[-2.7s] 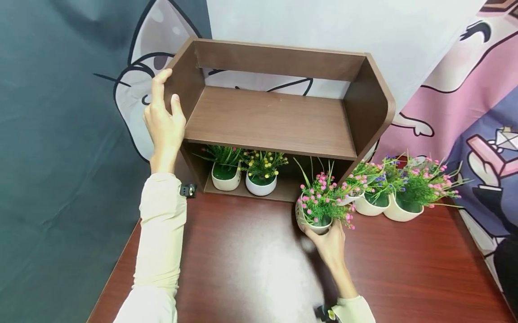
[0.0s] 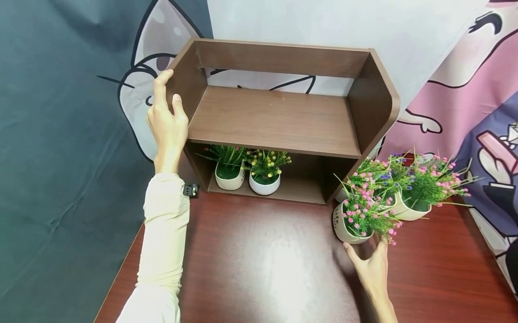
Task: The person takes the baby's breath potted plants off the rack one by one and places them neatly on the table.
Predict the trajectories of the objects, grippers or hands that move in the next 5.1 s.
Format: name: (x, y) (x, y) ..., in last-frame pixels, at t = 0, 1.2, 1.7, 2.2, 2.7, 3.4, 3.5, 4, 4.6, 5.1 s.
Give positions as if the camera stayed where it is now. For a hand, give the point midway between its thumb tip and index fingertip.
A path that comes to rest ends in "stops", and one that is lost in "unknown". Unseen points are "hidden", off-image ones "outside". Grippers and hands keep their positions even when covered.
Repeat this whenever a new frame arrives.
yellow baby's breath in round white pot: (265, 174) (265, 174) (265, 174) (265, 174) (265, 174) (265, 171) (264, 171) (268, 173) (279, 188) (289, 204)
right hand: (363, 237) (321, 248) (298, 223) (281, 195) (269, 181) (267, 177) (266, 177) (269, 178) (281, 195) (289, 211)

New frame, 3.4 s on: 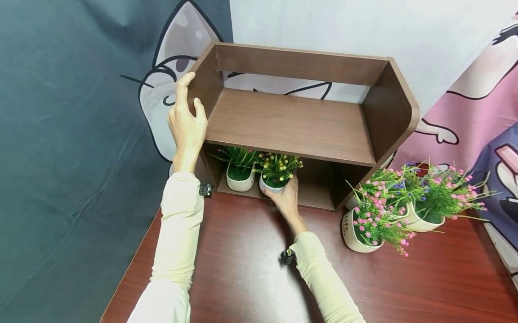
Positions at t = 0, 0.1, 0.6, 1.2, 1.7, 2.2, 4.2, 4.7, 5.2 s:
yellow baby's breath in round white pot: (276, 174) (276, 174) (280, 176) (291, 192) (301, 209) (309, 223) hidden hidden (423, 251)
right hand: (278, 180) (277, 180) (280, 181) (292, 199) (299, 214) (308, 230) unknown

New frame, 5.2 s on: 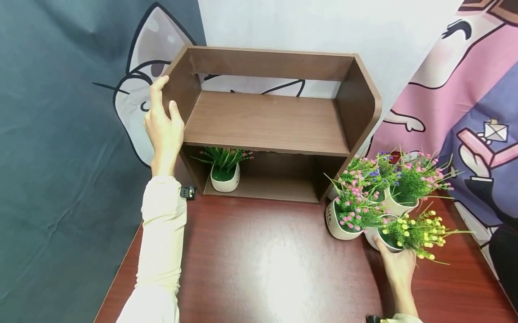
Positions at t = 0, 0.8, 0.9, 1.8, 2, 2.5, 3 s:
yellow baby's breath in round white pot: (398, 233) (392, 221) (391, 221) (388, 227) stops
right hand: (391, 235) (381, 226) (381, 226) (349, 267) (314, 255) (260, 214) (236, 186)

